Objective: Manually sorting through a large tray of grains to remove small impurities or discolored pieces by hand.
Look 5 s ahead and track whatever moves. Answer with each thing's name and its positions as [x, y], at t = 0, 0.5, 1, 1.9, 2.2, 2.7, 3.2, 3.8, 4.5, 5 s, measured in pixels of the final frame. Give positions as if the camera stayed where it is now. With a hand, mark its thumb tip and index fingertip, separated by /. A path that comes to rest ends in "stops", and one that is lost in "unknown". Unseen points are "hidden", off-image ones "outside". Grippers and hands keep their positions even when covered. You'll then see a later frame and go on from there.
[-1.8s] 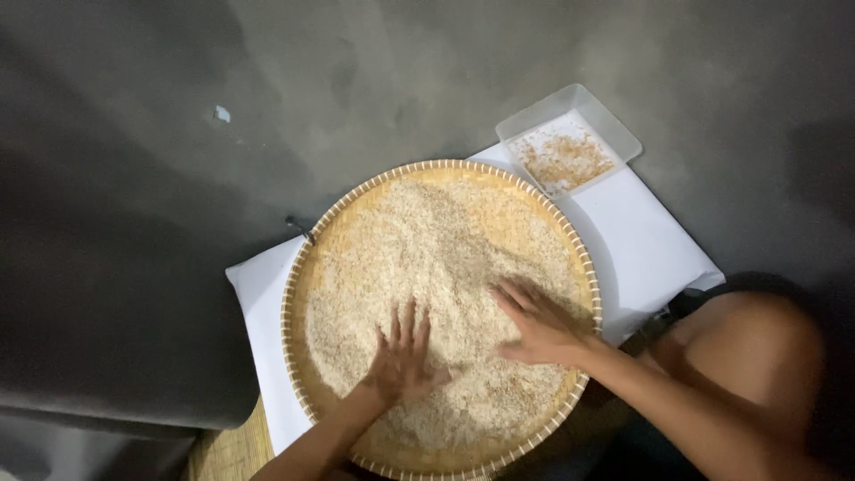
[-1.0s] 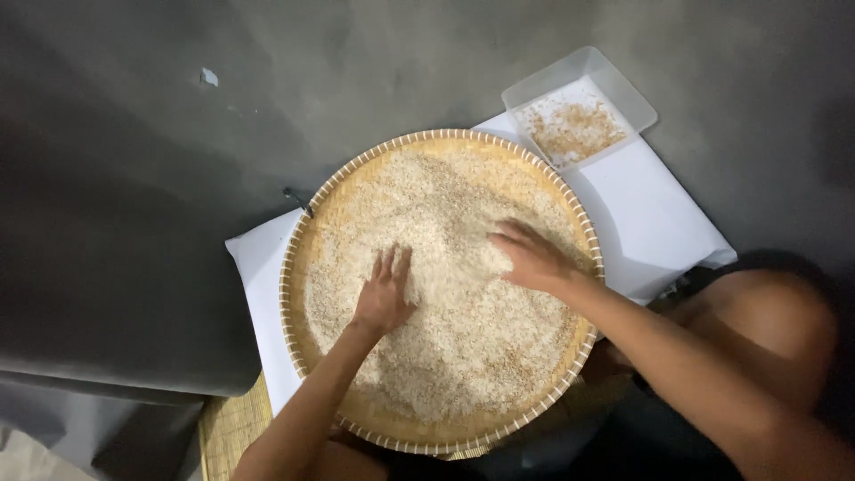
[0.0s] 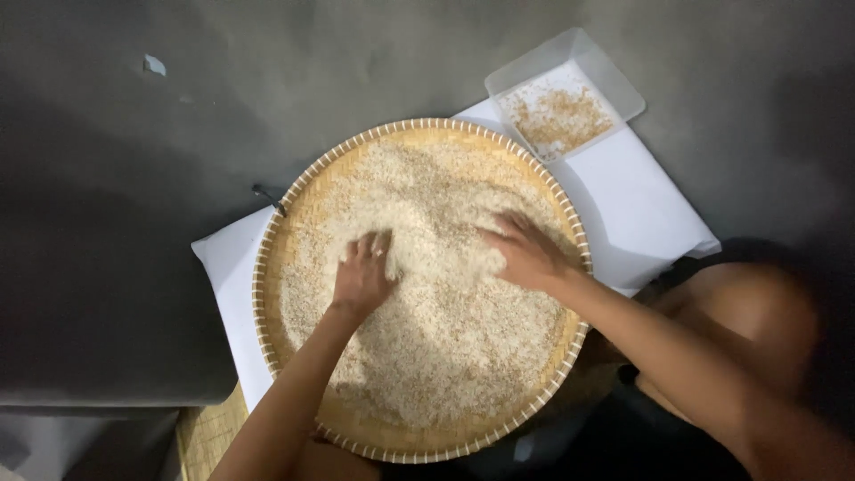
left hand: [397, 280]/[388, 230] [417, 299]/[407, 273] [408, 286]/[406, 285] [417, 295]/[424, 295] [426, 300]/[431, 301] [417, 273]/[425, 274] [395, 271]/[399, 270] [429, 288]/[433, 295] [447, 298]/[447, 292] [411, 281]/[413, 276]
right hand: [496, 272]/[474, 229] [494, 271]/[480, 273] [469, 304]/[470, 306] [479, 275]/[472, 278] [475, 275]/[463, 278] [482, 299]/[475, 301] [479, 307]/[479, 312] [473, 289]/[470, 294] [480, 300]/[477, 307] [464, 309]/[474, 317]

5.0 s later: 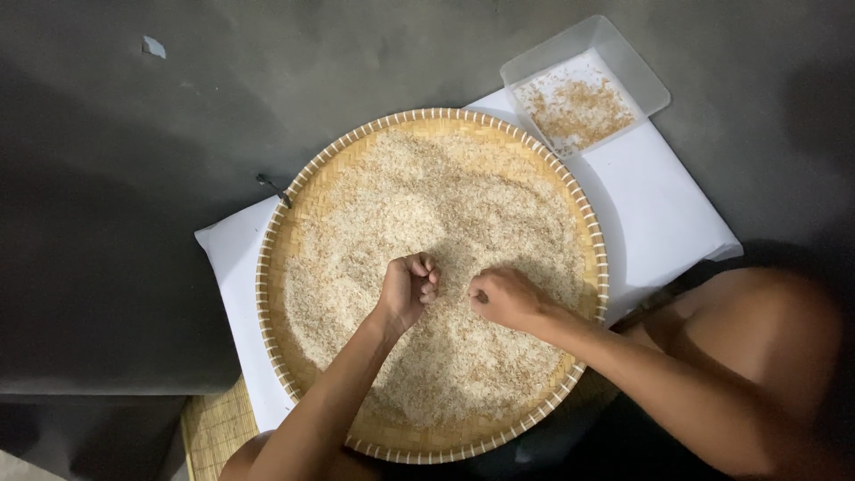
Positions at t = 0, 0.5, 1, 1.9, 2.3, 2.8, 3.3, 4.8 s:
left hand: [425, 269]/[427, 264] [424, 265]/[425, 257] [430, 296]/[433, 304] [449, 320]/[449, 319] [419, 256]/[434, 264] [418, 251]/[435, 254] [455, 305]/[467, 297] [427, 266]/[433, 269]
right hand: [477, 298]/[488, 307] [475, 301]/[468, 299] [475, 293]/[476, 295] [496, 281]/[475, 275] [507, 292]/[501, 292] [485, 292]/[495, 295] [497, 269]/[492, 266] [477, 282]/[484, 282]

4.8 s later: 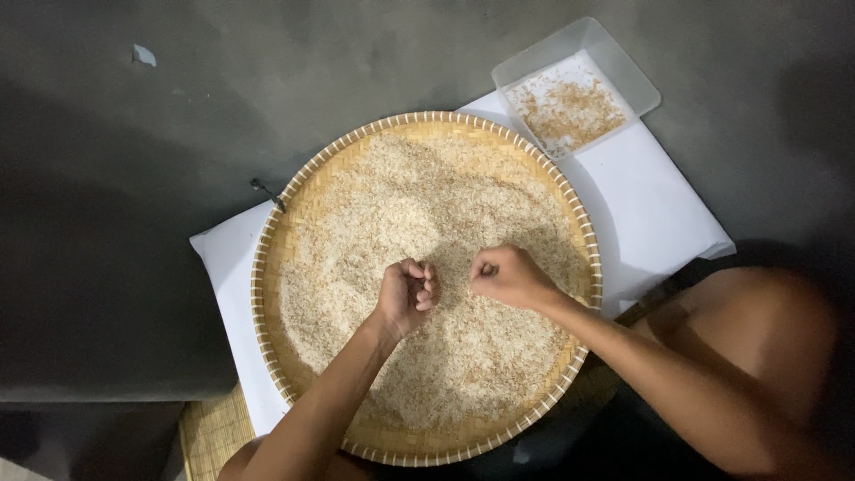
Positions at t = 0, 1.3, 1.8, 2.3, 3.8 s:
left hand: [420, 270]/[426, 273] [452, 303]/[459, 297] [452, 306]/[456, 304] [448, 276]/[445, 281] [450, 309]/[456, 306]
right hand: [470, 285]/[476, 285] [526, 262]/[513, 269] [521, 258]/[525, 279] [513, 270]/[500, 278] [495, 270]/[480, 269]

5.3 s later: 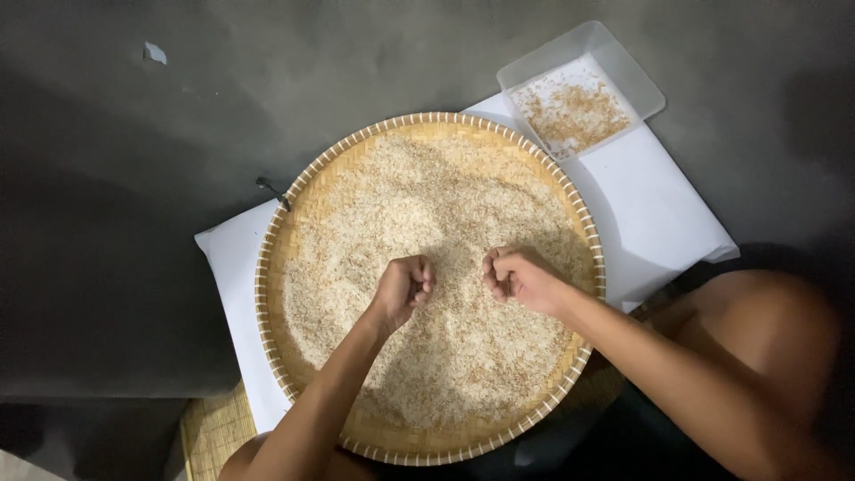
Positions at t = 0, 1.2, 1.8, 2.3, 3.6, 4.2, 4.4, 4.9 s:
pile of rice grains: [432, 281] [432, 281] [432, 281] [432, 281] [432, 281] [433, 263] [433, 262] [423, 261]
left hand: [424, 276]/[427, 274] [419, 273]/[426, 273] [423, 318]/[428, 326] [426, 339]/[426, 342] outside [378, 197]/[367, 179] [357, 238]/[341, 211] [371, 216]/[383, 198]
right hand: [496, 272]/[487, 265] [482, 300]/[485, 307] [487, 275]/[485, 276] [491, 269]/[481, 266] outside [508, 178]/[495, 167] [501, 191]/[504, 172] [434, 208]/[439, 203]

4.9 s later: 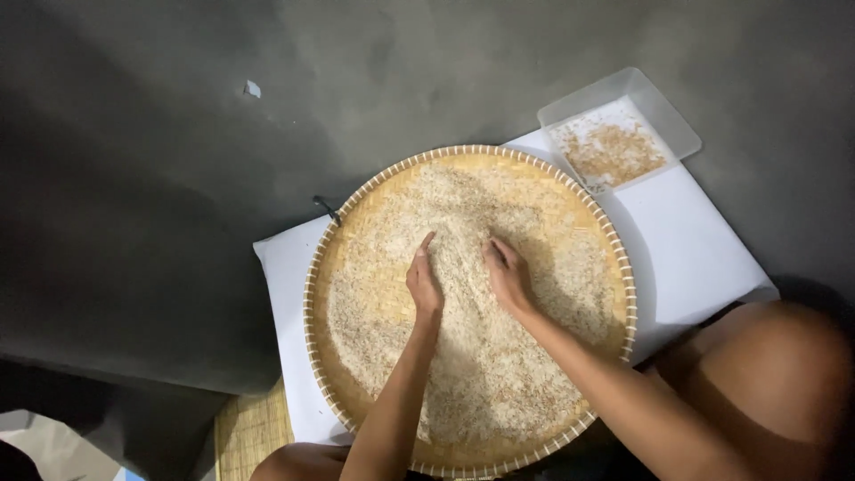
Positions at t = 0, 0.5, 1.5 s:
left hand: [418, 247]/[431, 231] [422, 246]/[433, 242] [437, 301]/[431, 283]
right hand: [479, 246]/[485, 240] [459, 241]/[457, 243] [490, 286]/[493, 262]

